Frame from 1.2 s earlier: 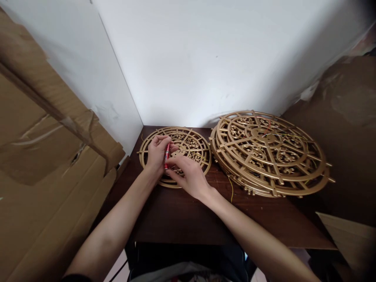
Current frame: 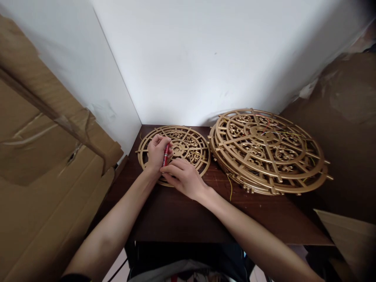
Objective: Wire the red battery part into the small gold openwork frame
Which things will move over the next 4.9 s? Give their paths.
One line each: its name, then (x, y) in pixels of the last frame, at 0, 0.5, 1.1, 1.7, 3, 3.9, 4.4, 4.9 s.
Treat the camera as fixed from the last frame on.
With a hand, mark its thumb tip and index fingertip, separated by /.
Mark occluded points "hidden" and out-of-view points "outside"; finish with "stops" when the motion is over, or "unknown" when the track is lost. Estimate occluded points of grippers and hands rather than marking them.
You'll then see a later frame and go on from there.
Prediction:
left hand: (172, 140)/(166, 142) (168, 139)/(162, 142) (163, 137)/(159, 139) stops

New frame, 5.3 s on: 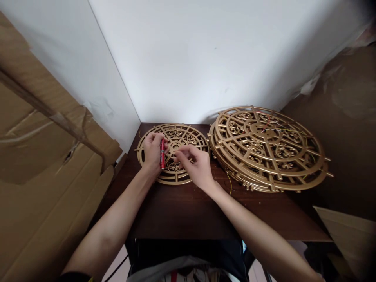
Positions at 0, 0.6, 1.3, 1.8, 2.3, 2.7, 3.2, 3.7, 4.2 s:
red cylindrical battery pack: (163, 154) (174, 159) (175, 160) (174, 161) (173, 161) (174, 160) (174, 160) (174, 161) (172, 155)
left hand: (166, 135)/(161, 138) (186, 144)/(181, 142) (187, 146)/(184, 142) (187, 147)/(183, 141) (187, 147)/(184, 140) (186, 148)/(184, 142) (188, 149)/(184, 143) (186, 147)/(185, 144) (176, 136)/(173, 134)
right hand: (176, 154)/(175, 155) (186, 144)/(184, 142) (188, 143)/(187, 144) (188, 143)/(186, 143) (187, 143)/(185, 144) (187, 144)/(185, 144) (187, 144)/(184, 145) (186, 144)/(185, 145) (183, 147)/(186, 139)

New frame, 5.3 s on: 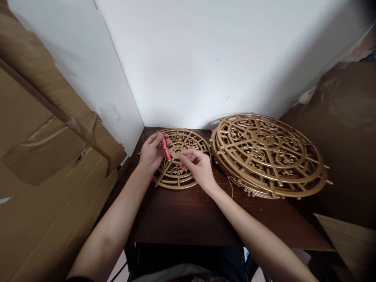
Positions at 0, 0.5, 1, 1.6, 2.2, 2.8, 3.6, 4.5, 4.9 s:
red cylindrical battery pack: (166, 150) (167, 150) (169, 151) (169, 150) (163, 150) (163, 150) hidden (158, 143) (150, 144)
left hand: (165, 133)/(162, 135) (164, 135)/(163, 136) (163, 137)/(163, 137) (166, 136)/(164, 138) (166, 132)/(165, 134) (172, 141)/(177, 141) (179, 152)/(178, 152) (170, 138)/(168, 140) (160, 131)/(158, 133)
right hand: (179, 156)/(179, 158) (179, 161)/(179, 163) (177, 164)/(176, 167) (175, 163)/(178, 166) (189, 150)/(188, 153) (193, 145)/(190, 153) (157, 200)/(168, 199) (159, 190)/(172, 189) (167, 173)/(178, 180)

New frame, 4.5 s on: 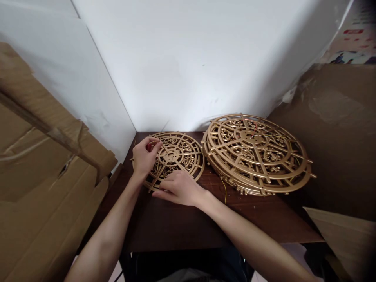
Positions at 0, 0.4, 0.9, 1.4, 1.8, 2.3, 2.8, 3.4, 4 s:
red cylindrical battery pack: (150, 148) (141, 150) (140, 154) stops
left hand: (162, 142)/(160, 144) (151, 135)/(150, 138) (145, 133)/(142, 137) stops
right hand: (152, 196)/(166, 193) (160, 177)/(171, 184) (177, 160)/(175, 160) (184, 158)/(175, 154) (180, 162)/(171, 154) (176, 161)/(174, 156) (179, 160)/(178, 165) (184, 160)/(184, 165) (187, 163)/(185, 161)

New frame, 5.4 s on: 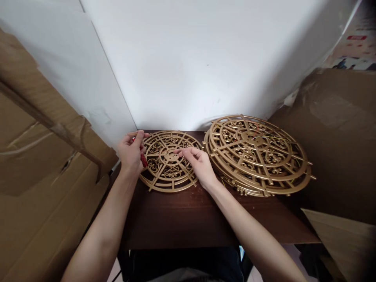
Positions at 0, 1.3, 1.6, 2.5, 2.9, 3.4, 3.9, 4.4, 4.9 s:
red cylindrical battery pack: (141, 154) (144, 155) (145, 156) (161, 166) (161, 164) (160, 160) (163, 160) stops
left hand: (146, 131)/(142, 136) (148, 132)/(143, 136) (149, 132)/(145, 136) (178, 152)/(175, 153) (179, 151)/(175, 152) (175, 147)/(173, 147) (180, 150)/(177, 150) stops
right hand: (182, 150)/(177, 157) (186, 159)/(195, 138) (188, 162)/(183, 144) (175, 157)/(174, 154) (180, 153)/(178, 154) stops

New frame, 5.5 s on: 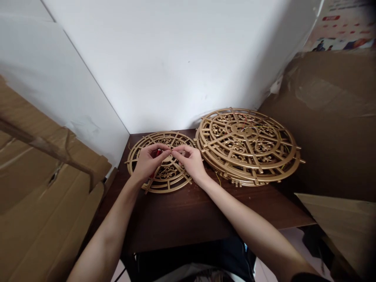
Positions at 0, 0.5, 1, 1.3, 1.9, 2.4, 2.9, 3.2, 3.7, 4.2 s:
left hand: (173, 152)/(171, 152) (173, 151)/(171, 153) (172, 152)/(172, 152) (166, 148)/(164, 139) (173, 152)/(172, 146) (173, 153)/(172, 146) (173, 154)/(172, 144) (173, 154)/(172, 145) (172, 154)/(172, 148) (173, 154)/(172, 149)

